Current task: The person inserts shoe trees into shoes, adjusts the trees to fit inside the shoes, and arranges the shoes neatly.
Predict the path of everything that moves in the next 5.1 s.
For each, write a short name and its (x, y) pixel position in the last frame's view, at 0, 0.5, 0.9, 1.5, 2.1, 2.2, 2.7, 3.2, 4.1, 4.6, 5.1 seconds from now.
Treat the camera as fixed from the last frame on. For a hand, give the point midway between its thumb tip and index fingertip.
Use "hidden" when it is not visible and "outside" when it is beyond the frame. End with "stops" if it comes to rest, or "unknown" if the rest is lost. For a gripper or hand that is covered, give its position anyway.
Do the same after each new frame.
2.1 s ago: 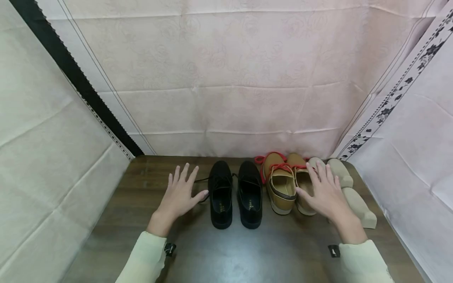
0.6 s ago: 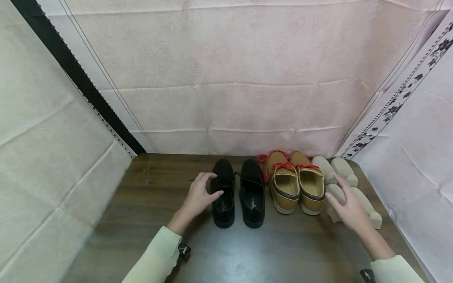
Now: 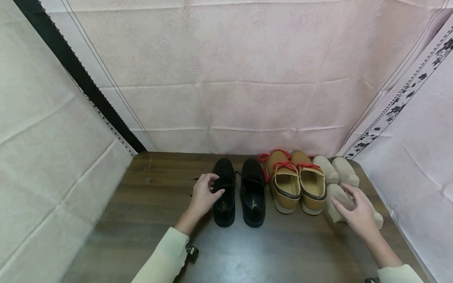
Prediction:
beige shoe tree: (338, 200) (338, 200) (338, 200) (339, 201) (339, 201) (340, 202) (340, 200) (343, 195) (342, 185) (339, 179) (331, 176)
right hand: (336, 191) (339, 198) (343, 203) (343, 207) (343, 207) (343, 207) (346, 208) (350, 204) (351, 195) (348, 189) (340, 185)

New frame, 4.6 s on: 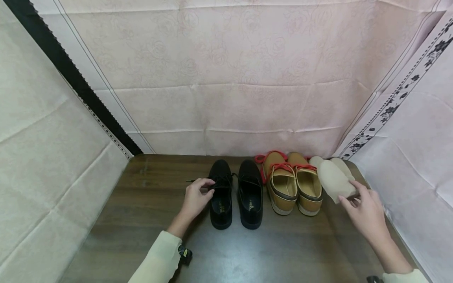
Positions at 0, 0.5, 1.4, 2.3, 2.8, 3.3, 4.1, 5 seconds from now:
beige shoe tree: (335, 180) (327, 177) (311, 174) (292, 181) (284, 183) (276, 186) (263, 191) (252, 195)
right hand: (344, 189) (337, 185) (320, 181) (302, 186) (295, 187) (288, 189) (275, 192) (265, 197)

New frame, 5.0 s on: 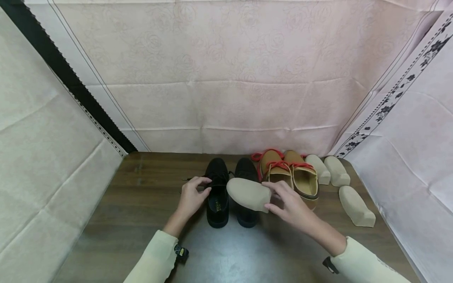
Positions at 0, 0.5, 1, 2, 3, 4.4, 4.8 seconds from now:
beige shoe tree: (249, 194) (243, 196) (237, 198) (232, 200) (228, 199) (223, 197) (223, 197)
right hand: (262, 196) (256, 196) (251, 196) (243, 198) (236, 196) (229, 196) (228, 196)

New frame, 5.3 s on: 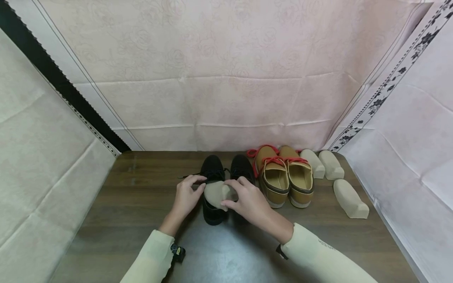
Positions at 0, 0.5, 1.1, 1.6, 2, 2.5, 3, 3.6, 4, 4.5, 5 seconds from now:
right hand: (221, 193) (220, 194) (224, 191) (221, 190) (219, 190) (217, 190) (214, 189) (212, 189) (213, 186) stops

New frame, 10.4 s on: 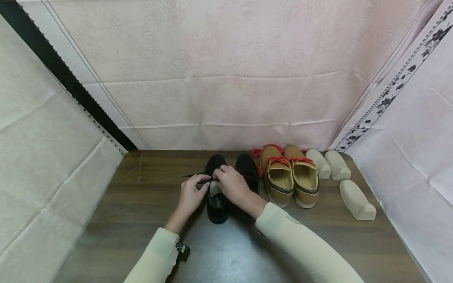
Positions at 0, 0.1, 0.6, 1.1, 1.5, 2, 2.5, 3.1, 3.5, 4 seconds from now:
left hand: (208, 180) (208, 180) (209, 181) (207, 183) (207, 183) (207, 183) (209, 176) (221, 172) (231, 172) (237, 173)
right hand: (214, 181) (214, 181) (214, 180) (214, 179) (214, 179) (219, 177) (232, 175) (255, 174) (268, 175) (287, 176)

